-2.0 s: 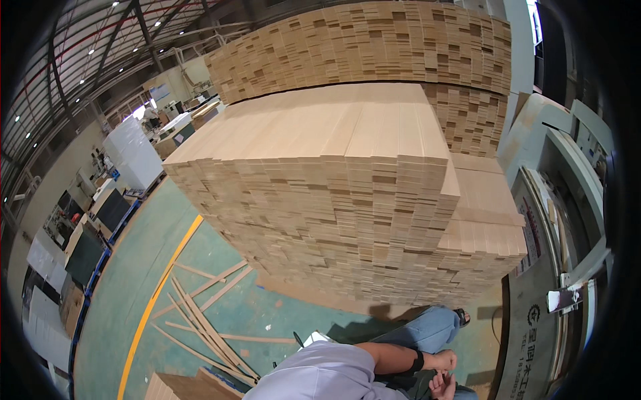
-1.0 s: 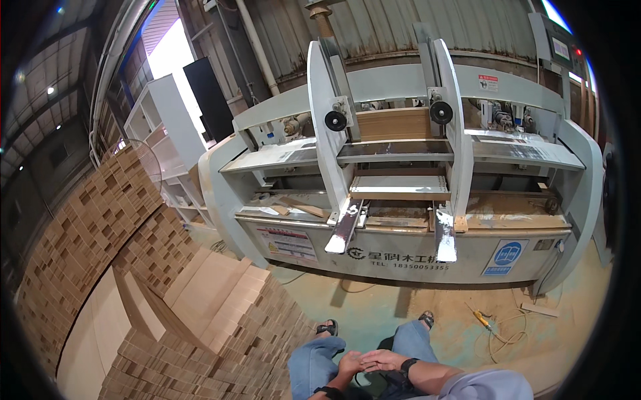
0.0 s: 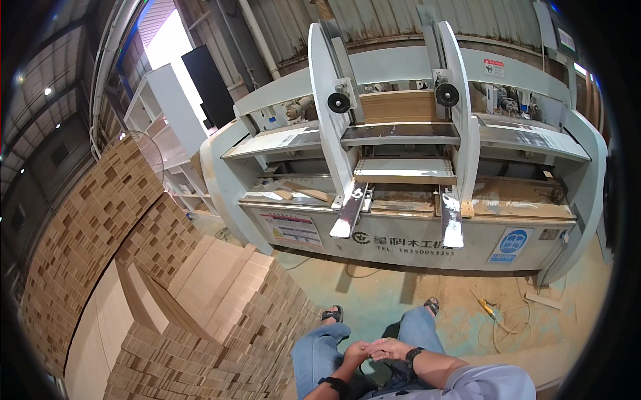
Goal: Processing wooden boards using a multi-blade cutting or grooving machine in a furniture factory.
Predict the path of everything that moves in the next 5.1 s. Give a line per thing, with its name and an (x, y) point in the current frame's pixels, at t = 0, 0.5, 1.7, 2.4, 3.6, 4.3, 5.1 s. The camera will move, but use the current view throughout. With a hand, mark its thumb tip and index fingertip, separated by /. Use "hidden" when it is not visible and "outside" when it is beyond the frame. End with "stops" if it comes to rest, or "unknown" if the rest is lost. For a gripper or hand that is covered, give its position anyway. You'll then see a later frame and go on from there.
left hand: (374, 348)/(370, 348) (377, 353)/(374, 346) (379, 361)/(376, 351) stops

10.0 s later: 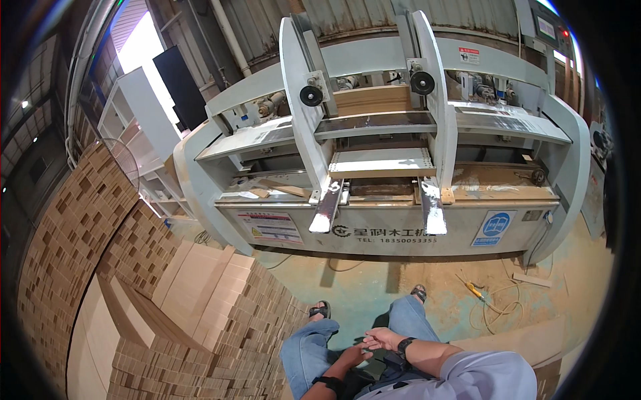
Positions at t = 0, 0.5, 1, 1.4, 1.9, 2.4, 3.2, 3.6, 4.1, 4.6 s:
bundle of white-edged wooden slats: (381, 162) (381, 162) (381, 162) (381, 162) (381, 162) (381, 162) (382, 170) (390, 178) (386, 178) (381, 219)
left hand: (372, 356)/(370, 346) (372, 357)/(371, 347) (372, 356)/(370, 348) (373, 351)/(368, 343) (381, 339)/(380, 329) (382, 325)/(381, 314) (331, 159)/(329, 162) (331, 160)/(335, 166) (382, 187)/(378, 162) (374, 238)/(379, 205)
right hand: (368, 333)/(366, 336) (368, 333)/(366, 336) (368, 334)/(366, 336) (383, 291)/(384, 292) (402, 218)/(417, 205) (393, 229)/(402, 221) (423, 245)/(429, 222) (425, 246)/(430, 222) (421, 244)/(426, 223) (395, 252)/(399, 230)

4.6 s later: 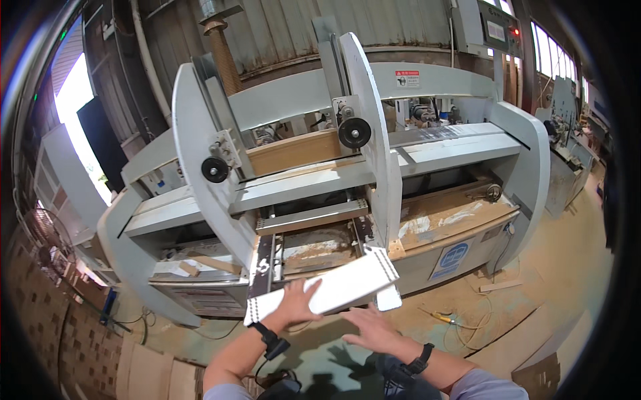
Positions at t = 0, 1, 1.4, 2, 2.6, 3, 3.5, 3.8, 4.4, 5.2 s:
bundle of white-edged wooden slats: (324, 290) (350, 356) (384, 264) (373, 272) (376, 273) (371, 270) (368, 271) (359, 282) outside hidden
left hand: (320, 317)/(319, 280) (351, 376)/(382, 387) (327, 381)/(313, 369) (288, 313)/(280, 304) (299, 274)/(296, 269) (312, 275)/(308, 267) (309, 312)/(304, 306) (327, 352)/(328, 344) outside outside
right hand: (346, 339)/(347, 314) (388, 381)/(368, 361) (394, 290)/(386, 255) (391, 290)/(369, 264) (439, 242)/(435, 240) (426, 241)/(434, 229) (396, 293)/(372, 259) (389, 299)/(371, 267) (96, 379)/(112, 384) unknown

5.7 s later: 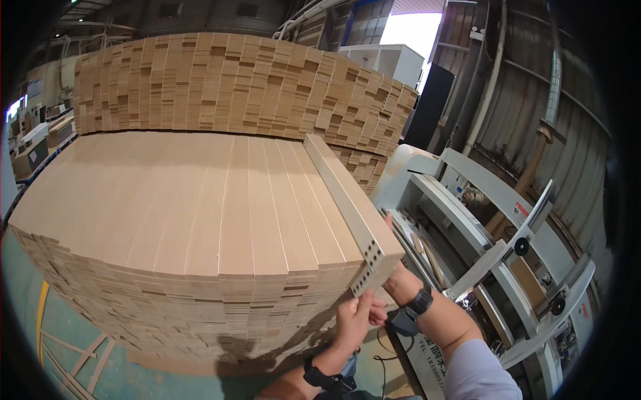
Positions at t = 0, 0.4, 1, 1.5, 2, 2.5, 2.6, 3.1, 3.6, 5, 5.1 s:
bundle of white-edged wooden slats: (353, 212) (348, 199) (356, 199) (364, 199) (398, 229) (362, 243) (370, 253) (331, 260) (325, 251) (325, 262) (326, 262)
left hand: (368, 292)/(382, 304) (359, 276)/(379, 286) (354, 278)/(371, 287) (352, 282)/(369, 290) (338, 338)/(346, 345) (322, 355)/(329, 361) (320, 357)/(327, 362) (325, 351)/(332, 356) (322, 356)/(327, 358) (329, 344)/(332, 342) (331, 346)/(334, 346)
right hand: (388, 216)/(354, 221) (375, 206)/(349, 217) (378, 266)/(390, 212) (393, 222)/(374, 227) (399, 288)/(396, 263) (372, 300)/(371, 274) (373, 298)/(370, 276) (337, 285)/(329, 273) (328, 293)/(327, 273) (318, 318)/(319, 294) (317, 318)/(320, 294)

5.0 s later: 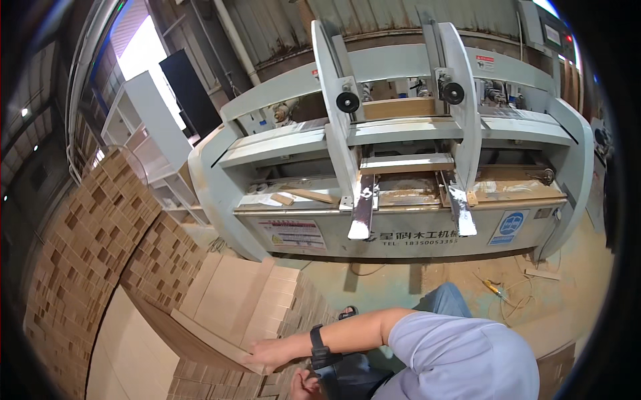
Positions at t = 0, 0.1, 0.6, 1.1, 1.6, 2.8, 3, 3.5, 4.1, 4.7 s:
left hand: (297, 377)/(300, 369) (301, 374)/(306, 369) (335, 360)/(341, 360) (410, 317)/(412, 321) (405, 310)/(415, 314) (552, 304)/(548, 310) (550, 315)/(545, 321) (533, 348)/(527, 355) unknown
right hand: (268, 371)/(244, 361) (269, 371)/(245, 360) (267, 355)/(248, 334) (441, 263)/(431, 260) (421, 248)/(413, 251) (518, 391)/(521, 375) (523, 391)/(519, 378) (520, 394)/(513, 387) (533, 378)/(535, 371) (540, 376)/(534, 378)

